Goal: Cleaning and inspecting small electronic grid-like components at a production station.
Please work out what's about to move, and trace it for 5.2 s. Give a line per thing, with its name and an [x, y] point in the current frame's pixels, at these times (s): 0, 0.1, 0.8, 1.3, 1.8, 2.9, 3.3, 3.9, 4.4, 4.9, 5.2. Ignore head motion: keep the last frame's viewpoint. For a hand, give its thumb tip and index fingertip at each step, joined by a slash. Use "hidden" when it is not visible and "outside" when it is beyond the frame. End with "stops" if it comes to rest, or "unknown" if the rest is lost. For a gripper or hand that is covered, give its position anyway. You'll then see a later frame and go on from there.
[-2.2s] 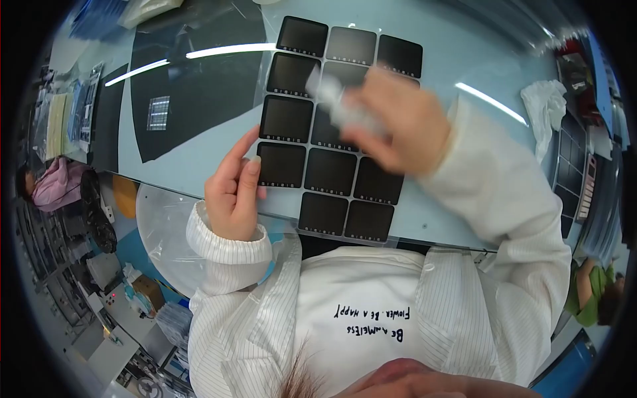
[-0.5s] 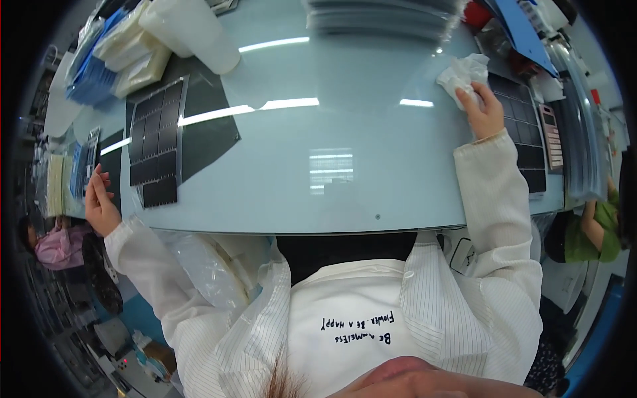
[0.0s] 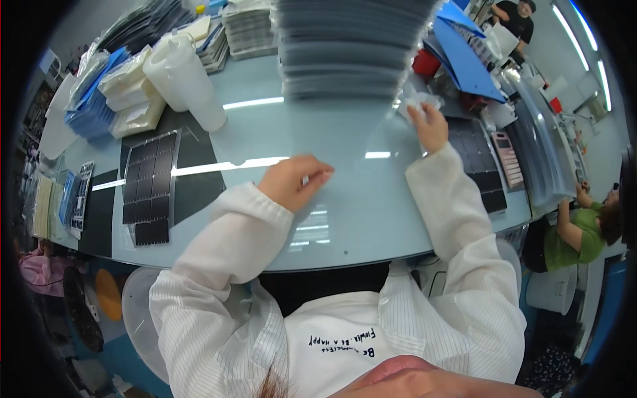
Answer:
clear sheet of 15 black panels: hidden hidden hidden hidden outside [377, 220] [397, 225] [362, 229] [356, 222] [341, 220] [338, 223]
large crumpled white cloth: [422, 100] [427, 101] [422, 116] stops
left hand: [324, 175]/[327, 171] [321, 181]/[326, 176] [322, 181]/[326, 178] [322, 177]/[324, 173] [322, 179]/[325, 176] [307, 211]/[316, 189] [334, 213]/[337, 183] [278, 224]/[272, 195] [272, 216]/[264, 188] [280, 207]/[267, 174] [312, 207]/[266, 159]

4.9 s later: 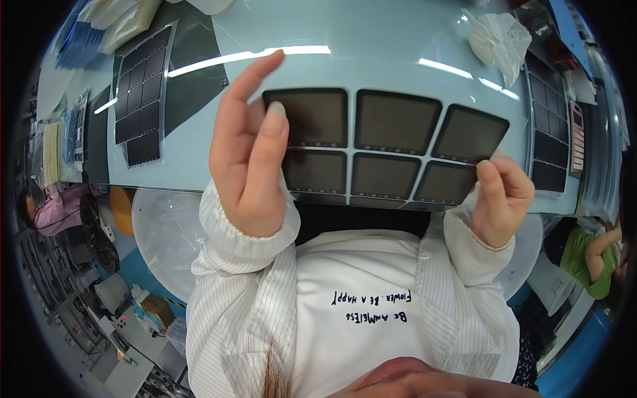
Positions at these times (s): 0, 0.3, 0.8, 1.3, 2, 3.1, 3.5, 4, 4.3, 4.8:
clear sheet of 15 black panels: [388, 154] [382, 156] [408, 155] [415, 164] [377, 165] [351, 160] [364, 163] [375, 159] [425, 144] [437, 141]
left hand: [290, 121]/[274, 67] [345, 125]/[272, 43] [323, 171]/[241, 60] [285, 152]/[282, 122] [245, 149]/[242, 123] [217, 148]/[207, 119] [223, 145]/[211, 114] [227, 148]/[217, 111] [267, 179]/[286, 136] [316, 182]/[302, 198]
right hand: [483, 166]/[478, 168] [475, 169]/[472, 173] [498, 164]/[491, 157] [509, 173]/[502, 181] [479, 177]/[476, 180] [457, 184]/[461, 180] [464, 189]/[467, 182] [476, 173]/[475, 148] [524, 147]/[530, 118] [545, 146]/[549, 112]

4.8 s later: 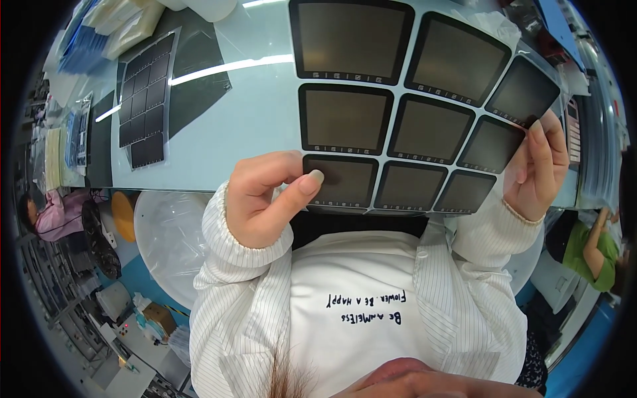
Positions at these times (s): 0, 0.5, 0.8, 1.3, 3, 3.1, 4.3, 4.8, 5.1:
clear sheet of 15 black panels: [428, 134] [447, 139] [441, 135] [435, 135] [369, 121] [369, 121] [457, 128] [456, 119] [435, 114]
left hand: [313, 178]/[300, 195] [338, 185]/[316, 200] [330, 181]/[308, 199] [320, 179]/[302, 196] [251, 172]/[261, 178] [251, 171]/[262, 177] [334, 194]/[315, 203] [331, 184]/[300, 205] [313, 183]/[286, 207]
right hand: [537, 135]/[539, 101] [544, 135]/[543, 105] [543, 133]/[542, 102] [542, 134]/[538, 102] [517, 112]/[503, 75] [516, 112]/[503, 75] [573, 127]/[571, 98] [579, 120]/[574, 89] [569, 108]/[561, 73]

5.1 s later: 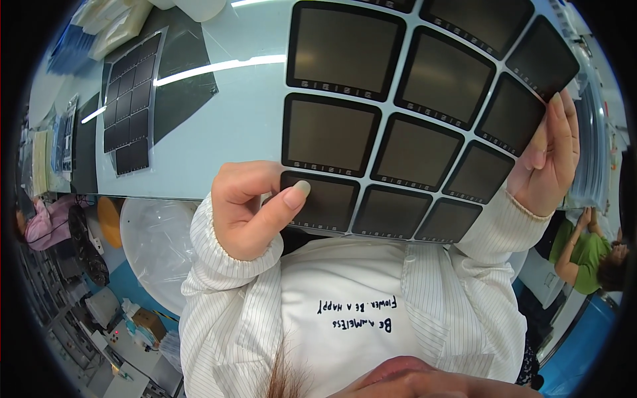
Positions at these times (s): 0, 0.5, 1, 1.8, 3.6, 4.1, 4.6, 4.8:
clear sheet of 15 black panels: [428, 121] [366, 115] [327, 90] [347, 74] [475, 56] [421, 38] [365, 41] [362, 67]
left hand: [302, 191]/[274, 215] [258, 192]/[238, 217] [221, 182]/[225, 196] [224, 174]/[227, 192] [292, 144]/[277, 173] [232, 139]/[243, 166] [228, 153]/[232, 174] [248, 156]/[248, 178]
right hand: [561, 114]/[555, 80] [540, 94]/[529, 55] [524, 40]/[510, 12] unknown

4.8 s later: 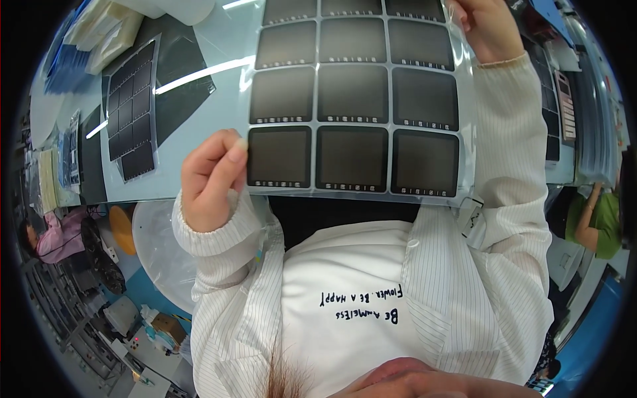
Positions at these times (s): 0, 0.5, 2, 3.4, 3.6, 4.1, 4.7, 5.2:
clear sheet of 15 black panels: [352, 50] [380, 62] [382, 68] [352, 87] [344, 87] [344, 87] [344, 87] [324, 93]
large crumpled white cloth: hidden hidden hidden [485, 12] [482, 10] [491, 29] [374, 108] [313, 104]
left hand: [239, 147]/[242, 169] [274, 155]/[272, 179] [280, 179]/[272, 198] [290, 177]/[278, 187] [289, 176]/[277, 186] [289, 175]/[277, 187] [289, 175]/[275, 187] [264, 183]/[252, 190]
right hand: outside [451, 2]/[449, 2] [458, 3]/outside [484, 8]/outside [474, 18]/[474, 19] [494, 32]/[495, 32] [373, 233]/[343, 161] [354, 229]/[318, 146]

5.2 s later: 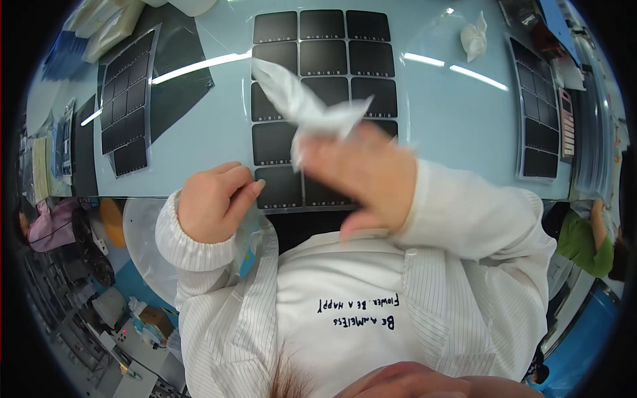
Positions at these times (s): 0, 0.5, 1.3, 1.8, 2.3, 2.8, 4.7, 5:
clear sheet of 15 black panels: [325, 97] [332, 97] [328, 100] [322, 122] [318, 132] [317, 124] [317, 108] [328, 107]
small wadded white wipe: [474, 39] [474, 39] [474, 39] [474, 39] [474, 39] [417, 67] hidden hidden
large crumpled white cloth: [314, 109] [350, 6] [341, 101] [537, 96] [503, 59] [502, 52] stops
left hand: [257, 186]/[244, 192] [255, 182]/[241, 190] [253, 189]/[242, 198] [248, 207]/[234, 217] [239, 214]/[232, 235] [245, 198]/[241, 223] [253, 184]/[247, 201] [256, 188]/[249, 207]
right hand: [348, 239]/[316, 152] [325, 94]/[315, 24] [367, 217]/[350, 133] [550, 94]/[555, 81] [489, 38]/[499, 27] [419, 85]/[420, 57] [306, 77]/[307, 53] [295, 66]/[294, 41]

